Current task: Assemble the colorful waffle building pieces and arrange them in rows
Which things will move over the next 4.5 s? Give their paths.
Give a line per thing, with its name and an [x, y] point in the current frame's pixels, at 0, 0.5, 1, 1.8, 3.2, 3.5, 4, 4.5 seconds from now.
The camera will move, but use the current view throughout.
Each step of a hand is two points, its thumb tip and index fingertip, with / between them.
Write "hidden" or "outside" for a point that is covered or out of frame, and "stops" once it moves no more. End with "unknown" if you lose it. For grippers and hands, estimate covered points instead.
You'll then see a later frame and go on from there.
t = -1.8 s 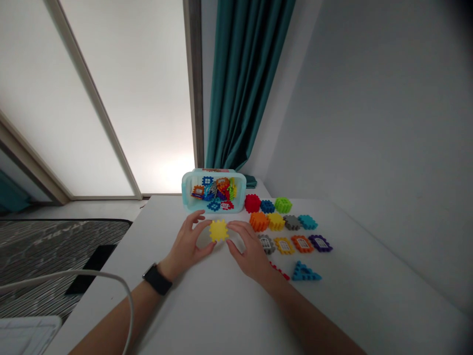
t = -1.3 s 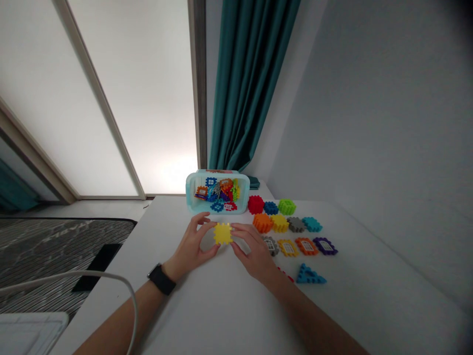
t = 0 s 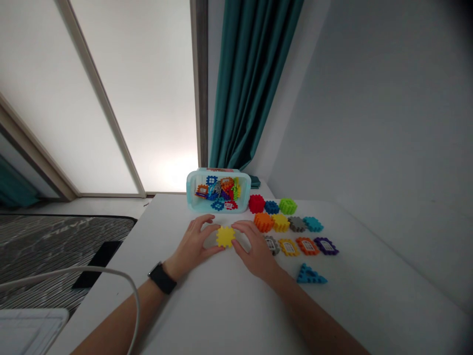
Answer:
yellow waffle piece: [225, 237] [224, 235] [226, 235] [229, 234] [286, 216] stops
left hand: [222, 247]/[221, 228] [222, 246]/[221, 227] [224, 246]/[222, 229] [225, 250]/[224, 226] [250, 236]/[257, 227] stops
right hand: [235, 240]/[230, 230] [232, 245]/[226, 234] [234, 245]/[227, 238] [238, 244]/[231, 236] [291, 225]/[285, 214] [290, 226]/[284, 217] stops

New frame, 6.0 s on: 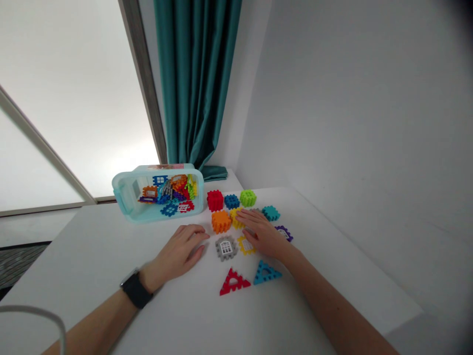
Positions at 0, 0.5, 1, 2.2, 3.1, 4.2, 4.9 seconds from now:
left hand: [201, 247]/[209, 241] [201, 247]/[209, 241] [201, 247]/[209, 240] [193, 241]/[201, 233] [142, 253]/[150, 235] [160, 226]/[164, 202] [170, 216]/[167, 199]
right hand: [246, 231]/[233, 218] [247, 231]/[233, 219] [248, 229]/[236, 216] [234, 234]/[219, 225] [174, 219]/[166, 203] [179, 200]/[165, 190] [173, 197]/[170, 186]

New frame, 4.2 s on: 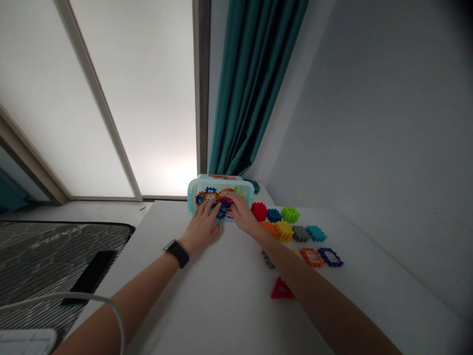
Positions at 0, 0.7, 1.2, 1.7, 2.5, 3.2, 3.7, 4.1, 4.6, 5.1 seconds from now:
pile of colorful waffle pieces: [221, 203] [221, 202] [224, 205] [222, 207] [220, 219] [217, 228] [220, 230] stops
left hand: [216, 226]/[222, 205] [221, 219]/[219, 204] [227, 221]/[224, 199] [225, 229]/[223, 214] [220, 234]/[219, 215] [215, 245]/[215, 224] [223, 244]/[220, 218] [222, 218]/[221, 206] [220, 219]/[219, 215] [226, 213]/[228, 199]
right hand: [233, 206]/[223, 196] [227, 203]/[224, 193] [233, 198]/[228, 191] [232, 208]/[224, 205] [226, 232]/[220, 217] [226, 243]/[215, 226] [229, 235]/[218, 218] [232, 232]/[221, 218] [228, 199]/[227, 189] [237, 195]/[232, 190]

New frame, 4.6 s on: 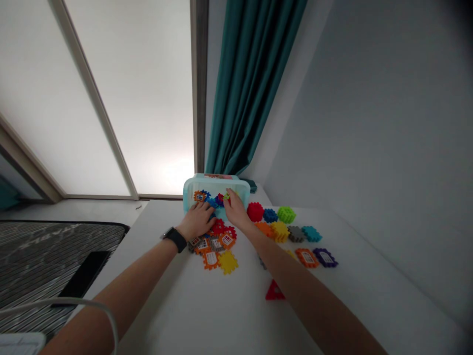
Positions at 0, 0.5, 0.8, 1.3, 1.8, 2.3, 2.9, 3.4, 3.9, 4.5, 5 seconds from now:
red waffle piece: hidden hidden [217, 213] [214, 218] [209, 228] [205, 241] [203, 249] [196, 254] [193, 257] stops
pile of colorful waffle pieces: [216, 231] [218, 230] [219, 228] [218, 232] [216, 233] [213, 239] [211, 243] [207, 247] [205, 244] stops
left hand: [216, 219]/[215, 215] [223, 213]/[224, 199] [218, 217]/[219, 211] [213, 227]/[215, 220] [206, 233]/[208, 225] [195, 241]/[202, 233] [202, 257]/[206, 236] [197, 257]/[201, 248] [195, 253]/[191, 255] [198, 269]/[198, 257] [192, 264]/[195, 251]
right hand: [224, 199]/[224, 188] [233, 195]/[228, 190] [233, 201]/[225, 197] [225, 221]/[218, 216] [221, 212]/[215, 205] [220, 223]/[212, 216] [223, 241]/[216, 231] [213, 265]/[207, 244] [212, 259]/[206, 244] [214, 250]/[208, 247] [214, 256]/[207, 245]

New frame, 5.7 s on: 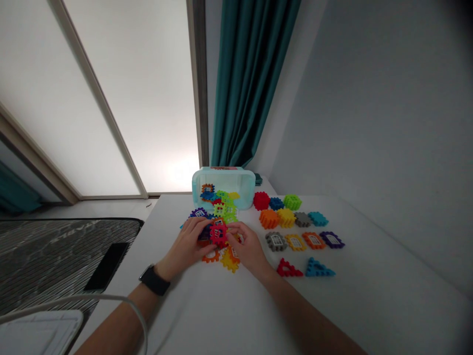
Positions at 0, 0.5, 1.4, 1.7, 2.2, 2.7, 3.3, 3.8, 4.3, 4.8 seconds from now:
left hand: [214, 245]/[214, 223] [215, 243]/[212, 226] [218, 248]/[217, 231] [214, 243]/[214, 226] [213, 242]/[213, 224] [216, 241]/[217, 237] [216, 233]/[215, 242] [214, 231]/[215, 240] [216, 234]/[216, 240] [218, 239]/[218, 242]
right hand: [228, 234]/[226, 228] [228, 236]/[225, 228] [233, 234]/[227, 228] [229, 243]/[222, 231] [230, 241]/[223, 235] [229, 240]/[223, 237] [234, 227]/[232, 230] [231, 231]/[231, 237] [234, 233]/[232, 234] [235, 236]/[229, 233]

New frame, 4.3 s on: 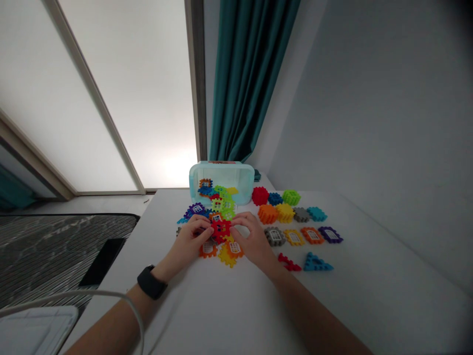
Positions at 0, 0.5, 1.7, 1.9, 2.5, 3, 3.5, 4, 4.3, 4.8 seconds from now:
red waffle piece: [221, 230] [221, 231] [219, 230] [221, 231] [264, 202] [262, 192] stops
left hand: [214, 228]/[213, 235] [215, 234]/[215, 237] [215, 241]/[213, 222] [217, 243]/[213, 223] [239, 233]/[242, 227] [240, 236]/[244, 231] stops
right hand: [232, 227]/[229, 228] [233, 230]/[227, 228] [225, 240]/[219, 230] [226, 241]/[220, 231] [270, 212]/[265, 205] [269, 195]/[264, 190] stops

